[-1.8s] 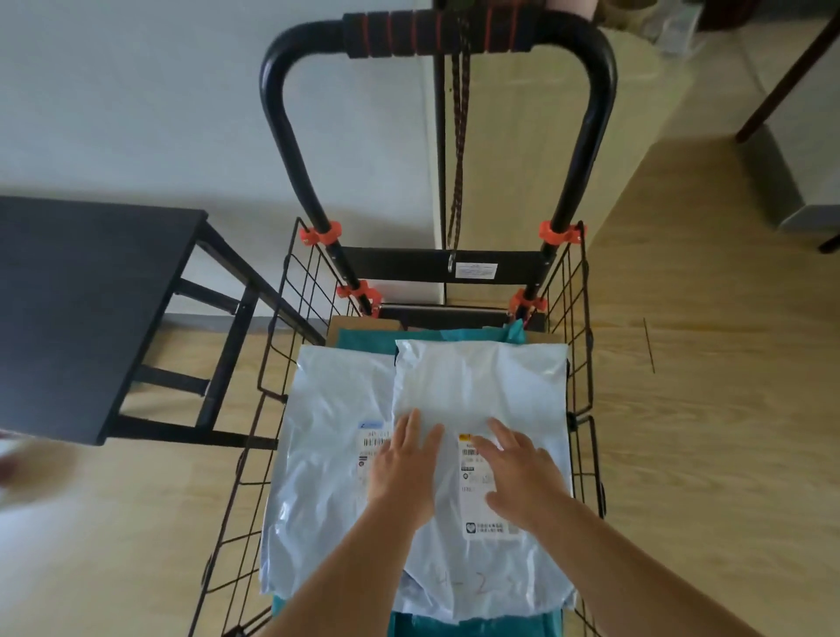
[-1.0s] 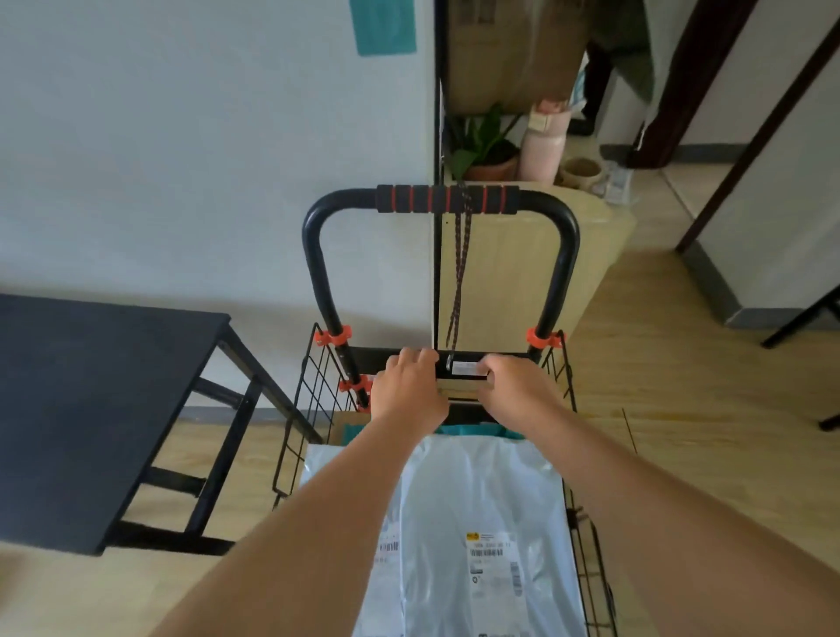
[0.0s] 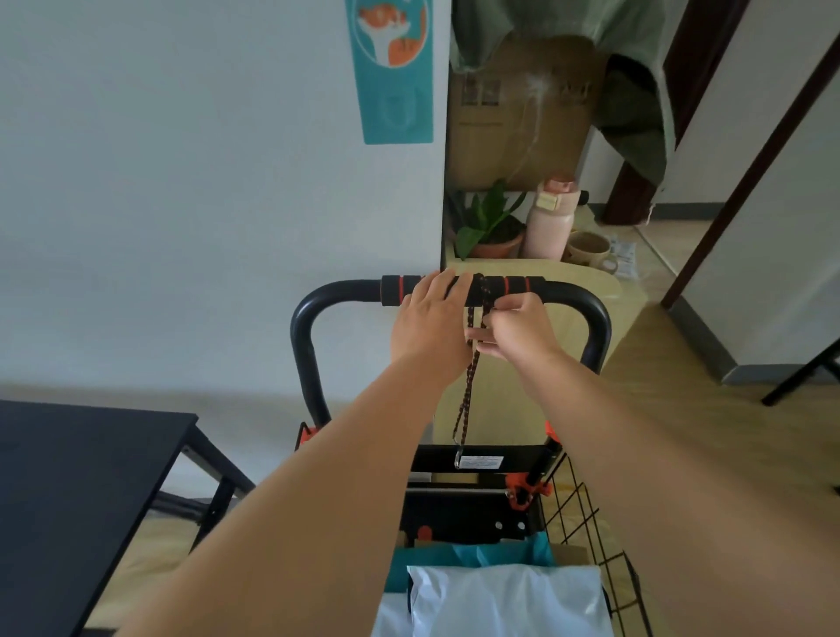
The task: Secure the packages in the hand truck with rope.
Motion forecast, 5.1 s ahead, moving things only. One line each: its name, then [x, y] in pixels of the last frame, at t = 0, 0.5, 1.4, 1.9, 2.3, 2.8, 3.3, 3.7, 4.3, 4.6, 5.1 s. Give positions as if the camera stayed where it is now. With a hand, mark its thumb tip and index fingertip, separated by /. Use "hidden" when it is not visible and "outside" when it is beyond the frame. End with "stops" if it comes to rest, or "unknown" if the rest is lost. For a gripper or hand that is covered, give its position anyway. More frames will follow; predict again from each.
dark braided bungee cord with metal hooks: [472, 352] [489, 316] [607, 124] [680, 307] [568, 524] [663, 631] outside outside outside outside outside
left hand: [456, 333]/[465, 263] [449, 332]/[457, 252] [568, 171]/[596, 139] [587, 364]/[583, 379] [580, 570]/[584, 585] outside outside outside outside outside outside
right hand: [488, 319]/[493, 300] [484, 265]/[485, 254] unknown

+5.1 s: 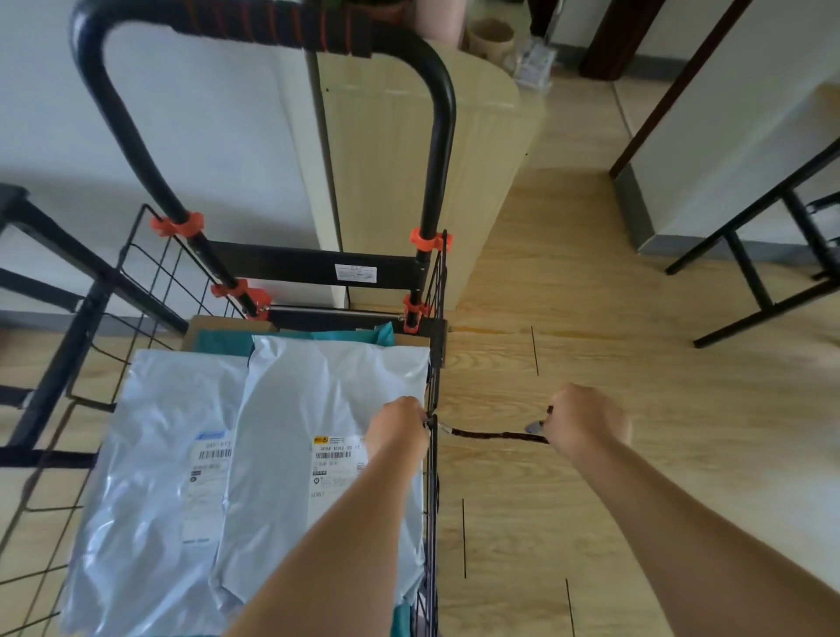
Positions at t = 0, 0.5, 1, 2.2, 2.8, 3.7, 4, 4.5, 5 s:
dark braided bungee cord with metal hooks: [525, 436] [501, 432] [489, 445] [457, 457] [466, 474] [463, 441] [445, 431] [388, 402] [338, 406]
left hand: [409, 422]/[420, 418] [420, 419]/[422, 416] [417, 426]/[419, 412] [411, 417]/[420, 410] [411, 422]/[421, 416] [418, 392]/[420, 394] [361, 383]/[368, 382] [254, 403]/[263, 400] [103, 423]/[69, 396]
right hand: [537, 424]/[556, 431] [531, 414]/[521, 421] [512, 412]/[505, 422] [472, 428]/[460, 424] [447, 422]/[448, 396] [445, 402]/[434, 399] [460, 383]/[456, 367] [279, 409]/[278, 395] [152, 385]/[150, 399]

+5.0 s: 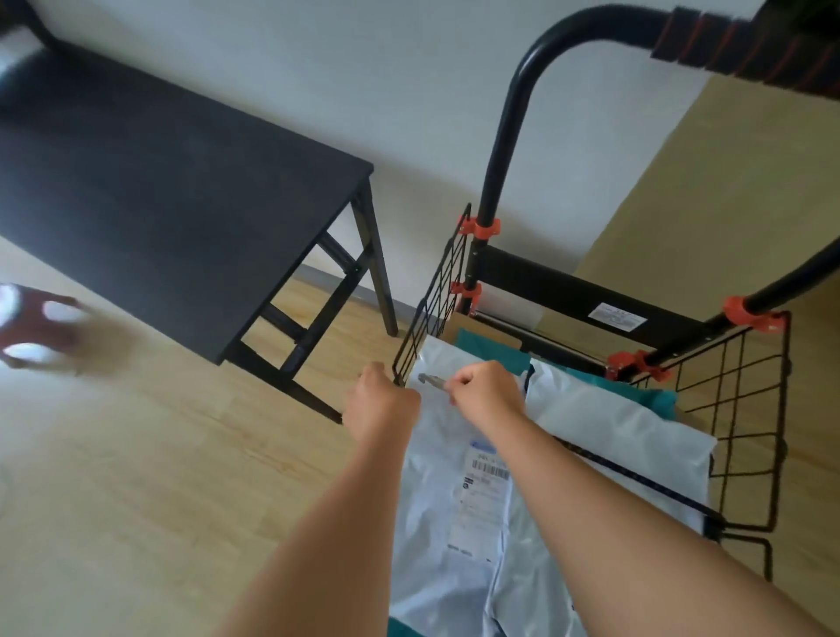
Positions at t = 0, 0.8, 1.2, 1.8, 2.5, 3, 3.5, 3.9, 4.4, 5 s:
dark braided bungee cord with metal hooks: [623, 472] [593, 457] [557, 437] [591, 454] [666, 490] [656, 484] [691, 502] [666, 496] [658, 534] [659, 542]
left hand: [403, 399]/[375, 361] [394, 400]/[387, 375] [476, 424]/[472, 370] [681, 520]/[689, 523] [705, 549]/[711, 545] [696, 549]/[686, 537] [657, 512]/[662, 509] [552, 518]/[561, 516] [474, 507]/[489, 500] [515, 483]/[496, 498]
right hand: [451, 379]/[444, 391] [454, 379]/[454, 379] [567, 418]/[564, 419] [765, 550]/[746, 537] [705, 556]/[710, 557] [706, 537]/[696, 548] [740, 516]/[724, 497] [603, 540]/[625, 563] [531, 507]/[522, 507] [535, 497]/[535, 495]

